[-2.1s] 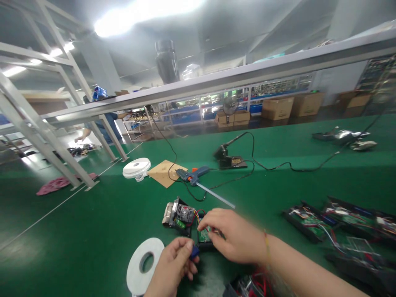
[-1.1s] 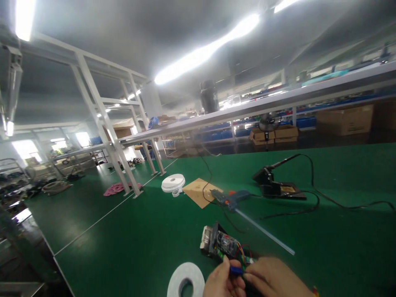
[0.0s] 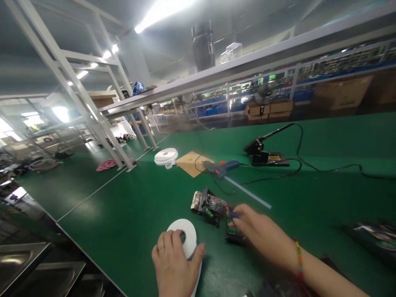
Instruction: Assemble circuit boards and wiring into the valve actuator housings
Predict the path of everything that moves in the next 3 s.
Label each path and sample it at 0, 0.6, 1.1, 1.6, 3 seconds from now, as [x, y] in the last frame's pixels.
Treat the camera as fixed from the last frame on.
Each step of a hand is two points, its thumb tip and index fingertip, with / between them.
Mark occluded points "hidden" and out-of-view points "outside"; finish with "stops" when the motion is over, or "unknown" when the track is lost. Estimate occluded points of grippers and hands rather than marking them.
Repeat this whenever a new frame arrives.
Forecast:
white foam tape roll: [182, 238] [184, 232] [216, 213] [218, 214] [176, 228]
small blue cylindrical battery: [233, 214] [237, 218] [240, 221] [240, 221] [244, 224]
left hand: [194, 243]/[182, 235] [191, 245]/[186, 236] [226, 224]/[217, 218] [231, 226]/[220, 220] [236, 244]/[228, 209]
right hand: [234, 217]/[234, 220] [241, 222]/[238, 223] [243, 227]/[238, 227] [242, 227]/[237, 227] [250, 227]/[240, 226]

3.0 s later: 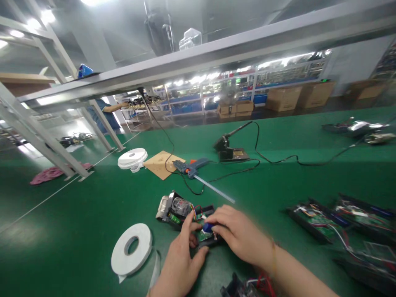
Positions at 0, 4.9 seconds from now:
black cover with green circuit board: [206, 230] [218, 223]
black valve actuator housing with wiring: [175, 210] [169, 280]
left hand: [201, 248]/[194, 212] [199, 238]/[199, 221]
right hand: [213, 229]/[204, 230] [225, 240]/[220, 241]

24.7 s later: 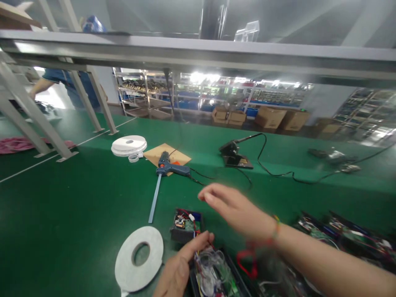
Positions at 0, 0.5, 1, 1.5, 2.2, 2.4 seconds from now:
right hand: [199, 194]/[196, 198] [224, 293]/[212, 284] [229, 292]/[215, 291] outside outside outside

